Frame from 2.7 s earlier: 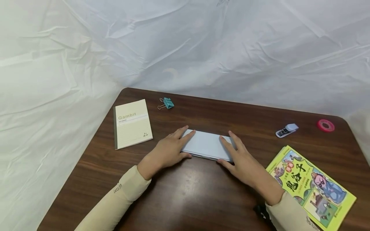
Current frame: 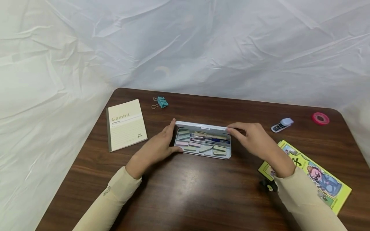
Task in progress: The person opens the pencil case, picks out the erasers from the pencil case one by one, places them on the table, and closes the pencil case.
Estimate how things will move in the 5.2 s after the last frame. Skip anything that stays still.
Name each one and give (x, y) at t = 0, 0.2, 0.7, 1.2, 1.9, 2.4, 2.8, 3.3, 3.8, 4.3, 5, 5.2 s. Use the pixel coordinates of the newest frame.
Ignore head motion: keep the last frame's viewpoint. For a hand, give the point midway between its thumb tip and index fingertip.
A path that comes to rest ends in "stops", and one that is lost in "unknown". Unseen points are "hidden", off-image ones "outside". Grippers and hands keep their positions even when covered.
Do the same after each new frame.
light blue pencil case: (203, 139) (203, 138) (204, 135) (205, 133) stops
pale green eraser: (220, 153) (220, 153) (220, 153) (220, 153) (220, 153) (220, 153) (220, 153) (220, 153) (218, 153) (218, 152) (223, 145) (235, 139)
right hand: (229, 130) (231, 124) (232, 117) (233, 113) (231, 113) (229, 112) (237, 112) (224, 148) (221, 153) (221, 153) (229, 146) (240, 142)

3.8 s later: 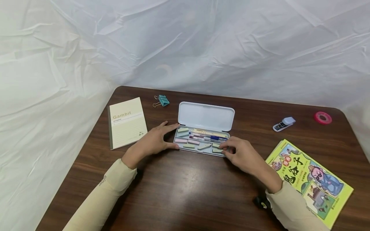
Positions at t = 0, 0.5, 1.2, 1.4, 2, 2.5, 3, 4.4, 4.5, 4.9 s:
pale green eraser: (218, 151) (218, 150) (224, 143) (236, 137) (242, 139) (240, 140) (239, 140) hidden hidden hidden
right hand: (222, 151) (222, 152) (230, 145) (240, 140) (246, 141) (244, 143) (243, 143) (221, 149) stops

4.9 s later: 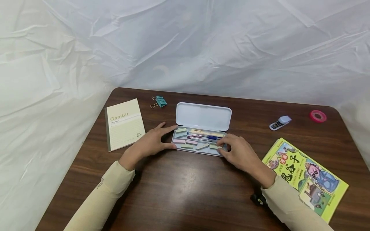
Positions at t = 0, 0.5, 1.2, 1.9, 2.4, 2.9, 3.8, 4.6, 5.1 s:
pale green eraser: (215, 147) (228, 139) (254, 139) stops
pale green eraser: (202, 147) (202, 147) (202, 147) (202, 147) (202, 147) (202, 147) (202, 147) (203, 144) (230, 138)
right hand: (219, 149) (233, 142) (260, 141) (259, 144) (258, 146) (245, 143) (203, 148) (206, 145) (233, 140)

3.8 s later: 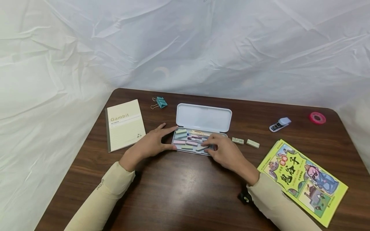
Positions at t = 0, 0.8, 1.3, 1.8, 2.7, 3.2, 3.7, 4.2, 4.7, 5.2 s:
pale green eraser: (202, 148) (204, 145) (230, 139) (237, 145) (237, 149) stops
right hand: (204, 149) (206, 146) (234, 141) (240, 146) (239, 152) (234, 149) (199, 146) (190, 147) stops

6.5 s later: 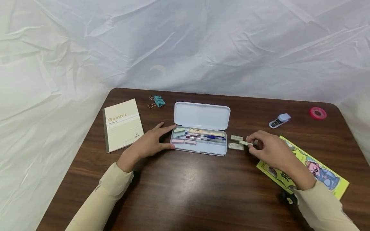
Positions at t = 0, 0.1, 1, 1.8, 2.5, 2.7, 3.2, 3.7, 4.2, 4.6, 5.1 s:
pale green eraser: (246, 143) (249, 145) (252, 150) stops
pink eraser: (190, 142) (190, 142) (190, 142) (190, 142) (190, 142) (190, 142) (191, 142) (207, 143) (233, 146) (236, 152) (236, 155)
right hand: (250, 146) (254, 147) (257, 154) (225, 143) (194, 144) (193, 145) (195, 145) (211, 145) (237, 149) (241, 155) (239, 159)

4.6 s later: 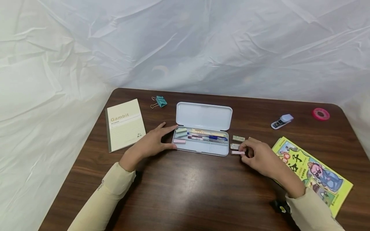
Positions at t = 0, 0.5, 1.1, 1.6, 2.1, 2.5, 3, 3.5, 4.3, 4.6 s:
pink eraser: (180, 141) (180, 141) (180, 141) (180, 141) (180, 141) (180, 141) (180, 141) (181, 142) (203, 143) (234, 148)
right hand: (243, 155) (241, 160) (241, 160) (239, 157) (208, 144) (189, 144) (182, 143) (181, 143) (207, 144) (237, 150)

